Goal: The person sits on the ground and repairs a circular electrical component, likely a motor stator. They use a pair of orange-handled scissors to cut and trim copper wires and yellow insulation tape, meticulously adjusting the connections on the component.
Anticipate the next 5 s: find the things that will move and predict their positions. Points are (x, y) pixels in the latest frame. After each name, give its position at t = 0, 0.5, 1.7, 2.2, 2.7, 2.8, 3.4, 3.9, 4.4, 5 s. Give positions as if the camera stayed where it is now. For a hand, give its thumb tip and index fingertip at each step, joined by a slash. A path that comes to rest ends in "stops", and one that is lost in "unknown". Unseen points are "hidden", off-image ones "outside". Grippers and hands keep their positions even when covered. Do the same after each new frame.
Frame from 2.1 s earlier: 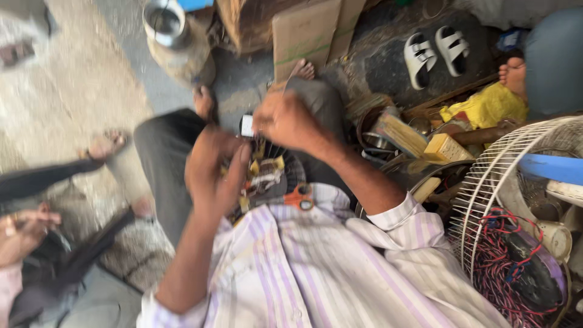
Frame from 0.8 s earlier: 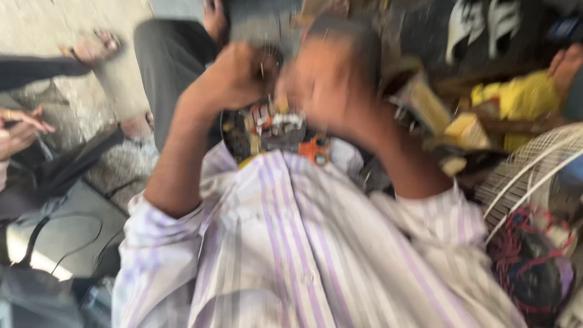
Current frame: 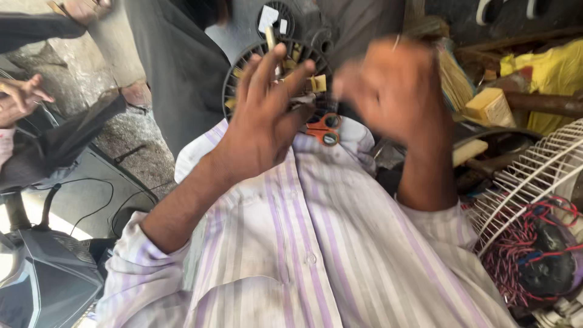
thin copper wire: (332, 94) hidden hidden (292, 56) (328, 67) (295, 55) (294, 62) (333, 79) (336, 82) (340, 84)
left hand: (279, 109)/(284, 98) (295, 97)/(298, 85) (279, 106)/(288, 98) (280, 103)/(281, 100) (284, 111)/(291, 98) (289, 99)/(295, 92) (291, 102)/(299, 95) (282, 120)/(292, 104) (286, 98)/(290, 91) (290, 105)/(291, 103)
right hand: (319, 103)/(323, 94) (304, 135)/(313, 126) (305, 127)/(311, 120) (303, 47)/(304, 43) (315, 89)/(318, 80) (309, 51)/(315, 45) (305, 56)/(311, 51) (318, 89)/(324, 83) (321, 136)/(319, 129) (357, 68)/(368, 59)

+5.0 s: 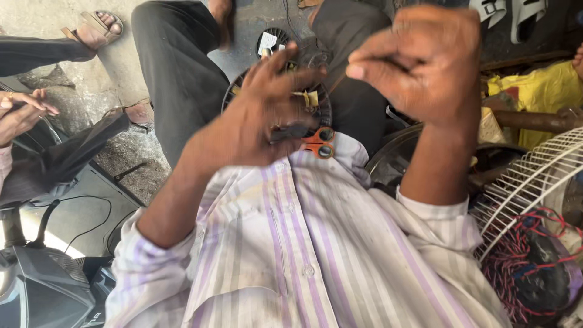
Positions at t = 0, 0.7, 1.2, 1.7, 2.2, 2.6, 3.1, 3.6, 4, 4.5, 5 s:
thin copper wire: (338, 83) (345, 157) (315, 99) (285, 43) (290, 65) (290, 61) (291, 55) (291, 50) (323, 97) (297, 139) (283, 113)
left hand: (288, 103)/(288, 101) (289, 108)/(284, 98) (297, 78)/(289, 69) (294, 61)/(282, 56) (285, 103)/(289, 94) (289, 102)/(292, 82) (304, 60)/(295, 50) (283, 84)/(282, 73) (279, 108)/(284, 89) (290, 92)/(296, 83) (288, 70)/(287, 64)
right hand: (355, 67)/(366, 58) (351, 166)/(349, 160) (287, 84)/(297, 77) (294, 32)/(306, 26) (306, 57)/(311, 52) (308, 135)/(317, 127) (295, 36)/(308, 32) (296, 39)/(303, 34) (312, 101)/(317, 94) (307, 140)/(310, 133) (291, 114)/(309, 109)

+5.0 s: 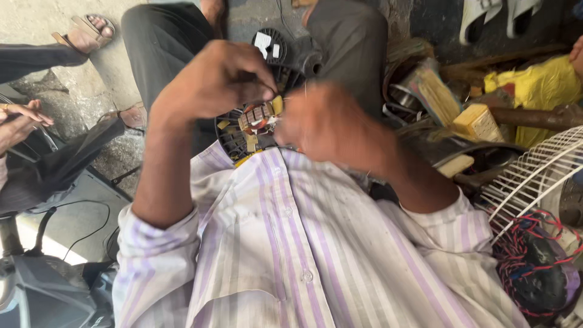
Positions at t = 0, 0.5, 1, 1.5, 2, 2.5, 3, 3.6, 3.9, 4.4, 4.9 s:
thin copper wire: (277, 123) (284, 88) (291, 58) (306, 98) (304, 85) (280, 73) (295, 58) (289, 67) (295, 139) hidden hidden
left hand: (281, 82)/(279, 76) (280, 67)/(270, 62) (274, 109)/(274, 94) (300, 114)/(301, 103) (301, 102)/(297, 85) (279, 111)/(285, 97) (283, 67)/(284, 61) (291, 97)/(284, 84) (285, 76)/(284, 67) (290, 87)/(286, 79) (289, 76)/(279, 70)
right hand: (285, 124)/(303, 119) (286, 64)/(295, 61) (298, 49)/(302, 41) (313, 111)/(316, 102) (310, 106)/(313, 95) (307, 96)/(296, 75) (305, 57)/(307, 51) (300, 64)/(303, 57) (292, 134)/(303, 127) (289, 92)/(305, 87) (290, 52)/(306, 52)

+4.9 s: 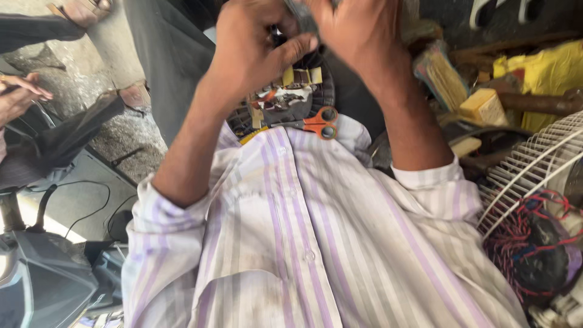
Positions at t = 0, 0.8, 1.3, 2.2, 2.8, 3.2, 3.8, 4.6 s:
thin copper wire: hidden (308, 118) (284, 47) (284, 41) (288, 49) (297, 51) (298, 44) (300, 12)
left hand: (299, 51)/(290, 45) (279, 59)/(274, 48) (291, 51)/(286, 50) (281, 57)/(275, 53) (288, 50)/(287, 45) (299, 84)/(303, 71) (282, 79)/(288, 71) (278, 58)/(274, 54)
right hand: (301, 28)/(316, 29) (309, 130)/(322, 123) (299, 55)/(313, 54) (296, 51)/(306, 46) (297, 62)/(307, 56) (307, 48)/(313, 41) (305, 44)/(308, 36) (314, 12)/(322, 10)

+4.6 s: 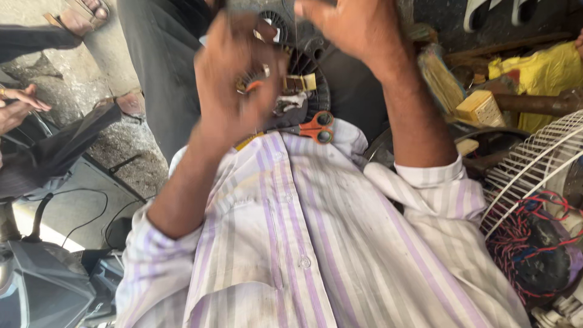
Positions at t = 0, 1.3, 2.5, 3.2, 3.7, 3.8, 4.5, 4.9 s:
thin copper wire: (297, 18) (293, 162) hidden (301, 87) (324, 91) (328, 91) (296, 63) (293, 86)
left hand: (275, 67)/(271, 63) (283, 26)/(279, 26) (284, 106)/(275, 86) (291, 99)/(287, 84) (275, 95)/(278, 88) (275, 121)/(284, 113) (288, 99)/(289, 91) (279, 83)/(288, 73)
right hand: (311, 18)/(319, 17) (304, 171)/(304, 158) unknown

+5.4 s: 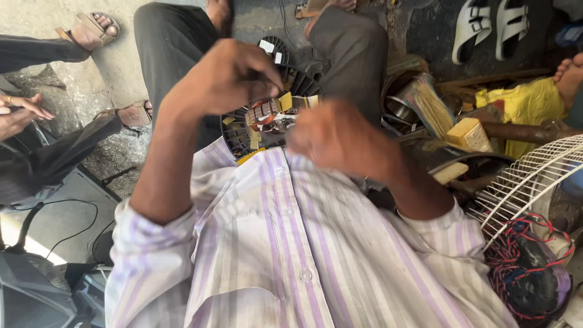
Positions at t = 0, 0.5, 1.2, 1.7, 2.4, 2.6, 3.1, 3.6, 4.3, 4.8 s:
thin copper wire: (288, 135) (293, 136) (300, 137) (301, 140) (303, 144) (301, 81) (323, 92) (320, 88) (316, 82) (305, 115)
left hand: (280, 75)/(286, 68) (295, 69)/(289, 63) (293, 84)/(296, 72) (300, 75)/(293, 66) (290, 97)/(295, 89) (284, 124)/(287, 112) (285, 131)/(291, 122) (270, 103)/(271, 98) (295, 120)/(293, 111) (287, 109)/(287, 103)
right hand: (291, 123)/(303, 117) (300, 72)/(317, 74) (300, 143)/(307, 133) (291, 97)/(305, 96) (304, 138)/(311, 135) (311, 74)/(313, 70) (316, 99)/(322, 95) (305, 134)/(312, 129) (321, 81)/(325, 77) (312, 123)/(314, 120)

